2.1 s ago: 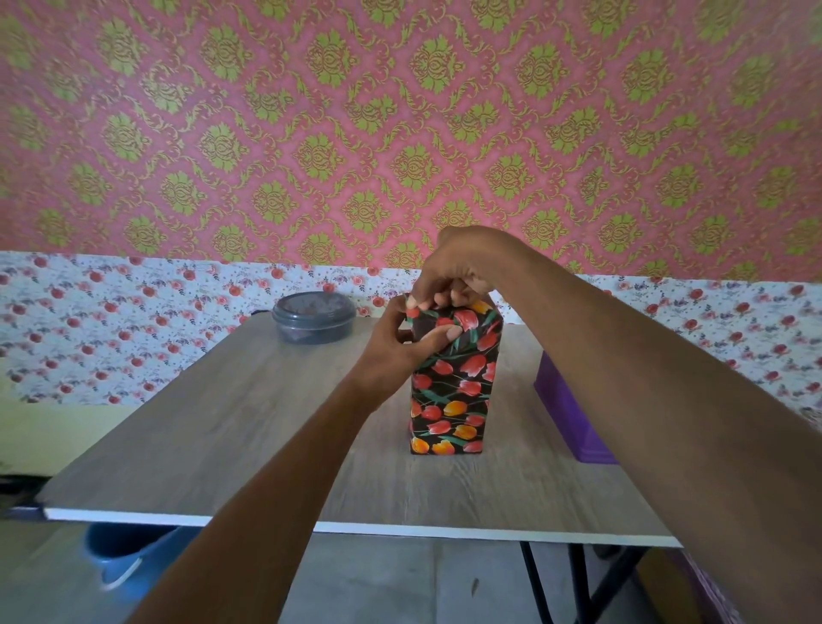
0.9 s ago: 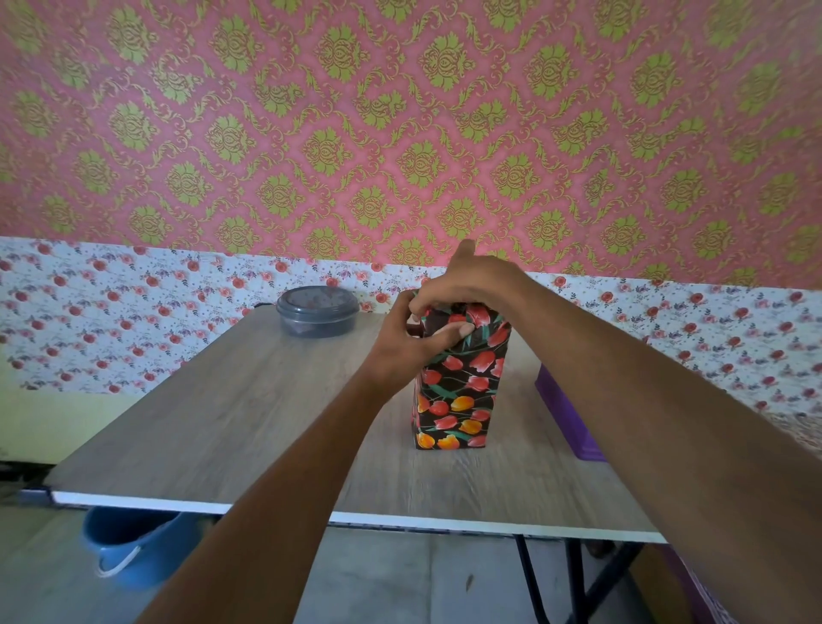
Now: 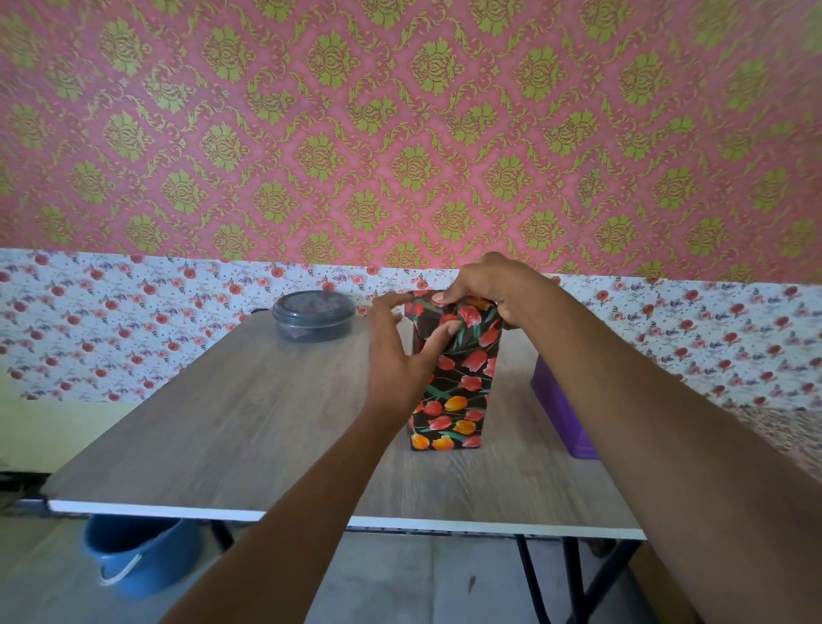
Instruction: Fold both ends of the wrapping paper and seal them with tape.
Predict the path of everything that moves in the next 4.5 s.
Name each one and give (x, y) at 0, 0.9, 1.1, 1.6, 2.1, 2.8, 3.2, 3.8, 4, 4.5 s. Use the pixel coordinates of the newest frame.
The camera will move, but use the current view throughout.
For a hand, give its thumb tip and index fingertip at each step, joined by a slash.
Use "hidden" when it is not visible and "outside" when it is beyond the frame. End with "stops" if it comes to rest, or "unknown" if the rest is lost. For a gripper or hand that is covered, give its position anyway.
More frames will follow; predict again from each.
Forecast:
left hand: (453, 320)/(411, 298) (425, 331)/(435, 297) (415, 291)/(423, 307) (434, 277)/(427, 265) (442, 285)/(441, 285) (439, 285)/(435, 289) (448, 285)/(434, 277) (441, 276)/(447, 280) (443, 282)/(447, 279) (435, 278)/(444, 282)
right hand: (430, 299)/(461, 283) (476, 346)/(448, 304) (456, 299)/(476, 317) (463, 275)/(479, 308) (472, 269)/(492, 316) (463, 274)/(457, 299) (465, 284)/(459, 275) (470, 283)/(469, 270) stops

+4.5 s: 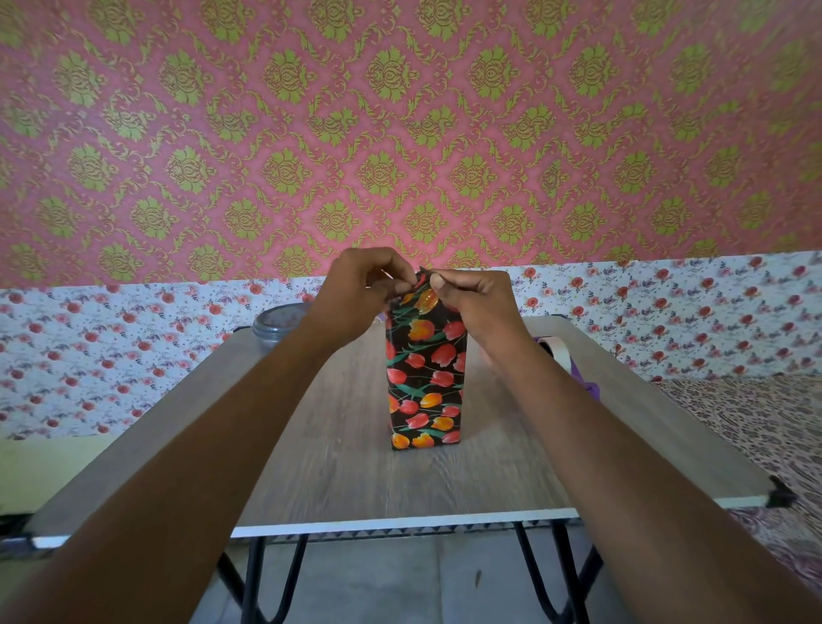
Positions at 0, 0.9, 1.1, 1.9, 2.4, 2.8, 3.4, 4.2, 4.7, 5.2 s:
left hand: (396, 282)/(405, 284) (410, 294)/(402, 288) (409, 294)/(395, 279) (402, 297)/(396, 293) (404, 303)/(394, 292) (395, 297)/(406, 278) (422, 292)/(423, 292) (422, 296)/(414, 298) (390, 304)/(415, 302) (414, 327)/(409, 301)
right hand: (433, 281)/(431, 269) (419, 268)/(419, 280) (419, 265)/(419, 279) (424, 269)/(428, 278) (432, 293)/(422, 281) (430, 293)/(429, 277) (441, 295)/(439, 296) (441, 297)/(456, 291) (433, 301)/(456, 293) (456, 303)/(465, 313)

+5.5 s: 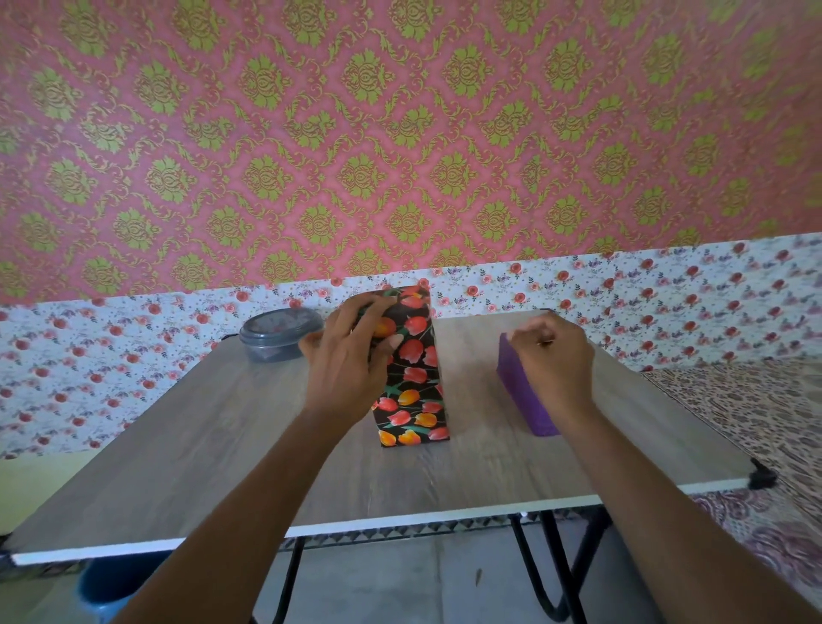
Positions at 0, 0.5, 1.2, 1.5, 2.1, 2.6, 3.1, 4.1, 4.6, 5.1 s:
piece of clear tape: hidden hidden hidden hidden (565, 384) (559, 409) (437, 294) (407, 292) hidden hidden
left hand: (391, 333)/(387, 299) (395, 330)/(390, 299) (396, 327)/(389, 297) (394, 327)/(388, 297) (393, 327)/(387, 296) (392, 332)/(391, 300) (402, 332)/(372, 301) (405, 335)/(378, 295) (406, 335)/(399, 296) (350, 309)/(375, 299)
right hand: (516, 334)/(516, 334) (529, 372)/(564, 382) (529, 378)/(567, 374) (534, 374)/(561, 371) (570, 386)/(571, 393) (565, 408)/(563, 411) (439, 290)/(461, 248) (400, 295)/(437, 284) (425, 306)/(438, 309) (431, 290)/(425, 308)

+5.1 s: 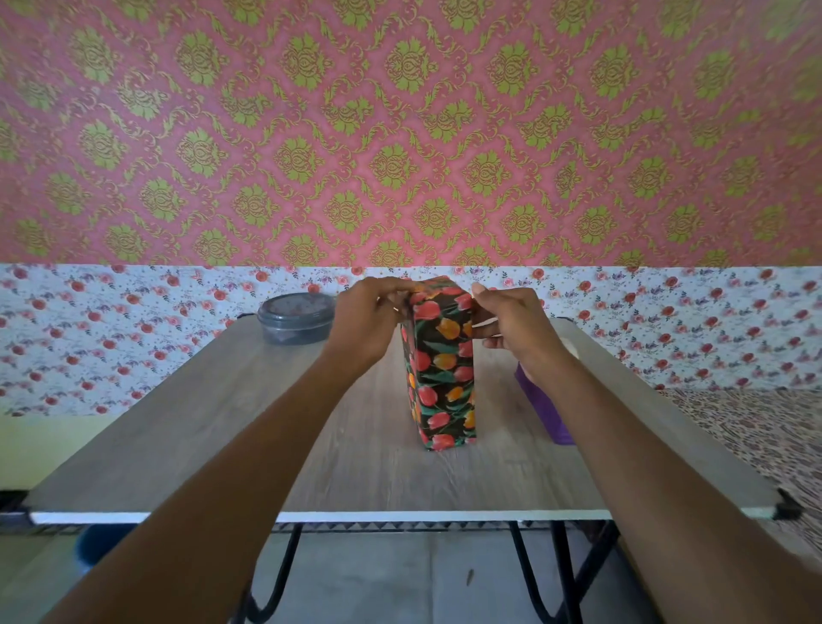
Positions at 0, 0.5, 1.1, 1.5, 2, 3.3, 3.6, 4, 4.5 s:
left hand: (386, 299)/(411, 292) (428, 332)/(423, 290) (448, 314)/(442, 273) (428, 282)/(427, 284) (439, 273)/(435, 278) (451, 271)/(449, 279) (455, 269)/(455, 277) (430, 264)/(436, 262) (449, 266)/(463, 259)
right hand: (469, 288)/(462, 306) (479, 336)/(489, 310) (482, 294)/(470, 287) (474, 276)/(470, 280) (478, 272)/(485, 269) (475, 275)/(477, 272) (471, 273)/(477, 271) (460, 292)/(461, 267) (471, 285)/(469, 280)

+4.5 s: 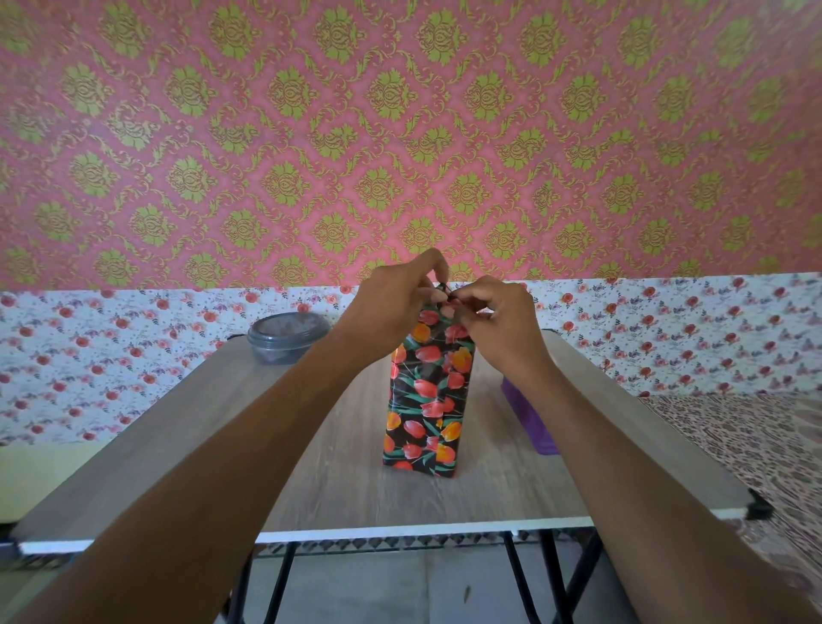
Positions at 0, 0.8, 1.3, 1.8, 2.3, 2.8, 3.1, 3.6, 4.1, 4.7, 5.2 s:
left hand: (428, 286)/(440, 280) (420, 287)/(426, 270) (415, 301)/(424, 294) (409, 300)/(417, 284) (405, 300)/(415, 303) (420, 312)/(420, 318) (440, 299)/(428, 294) (420, 301)/(417, 321) (439, 317)/(443, 314) (417, 315)/(429, 305) (420, 314)/(432, 304)
right hand: (450, 304)/(447, 299) (446, 297)/(443, 301) (453, 298)/(440, 286) (447, 302)/(441, 282) (452, 306)/(449, 306) (444, 311)/(457, 320) (445, 313)/(465, 324) (455, 321)/(460, 305) (456, 312)/(453, 311) (538, 389)/(567, 401) (541, 390)/(574, 397)

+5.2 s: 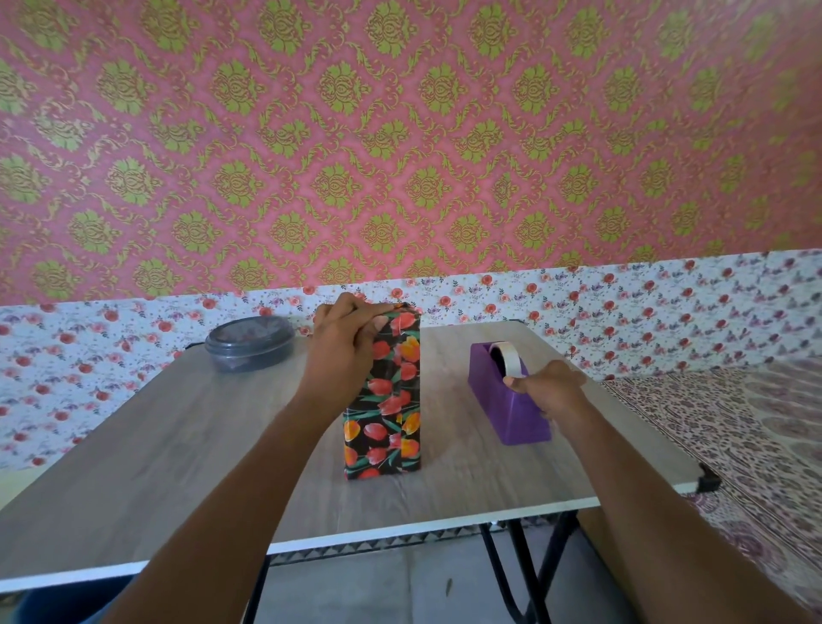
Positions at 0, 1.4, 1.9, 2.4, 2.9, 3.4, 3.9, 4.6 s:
piece of clear tape: hidden (534, 421) (453, 324) (398, 304) (400, 307) hidden hidden hidden
left hand: (373, 313)/(386, 301) (376, 314)/(386, 303) (375, 314)/(377, 294) (380, 319)/(368, 327) (384, 319)/(369, 326) (390, 320)/(375, 315) (367, 321)/(364, 326) (371, 316)/(364, 320)
right hand: (503, 381)/(536, 386) (536, 422)/(534, 433) (456, 320)/(461, 291) (402, 307)/(412, 306) (397, 307)/(445, 307) (434, 298)/(408, 297) (431, 308)/(409, 290) (502, 374)/(532, 384)

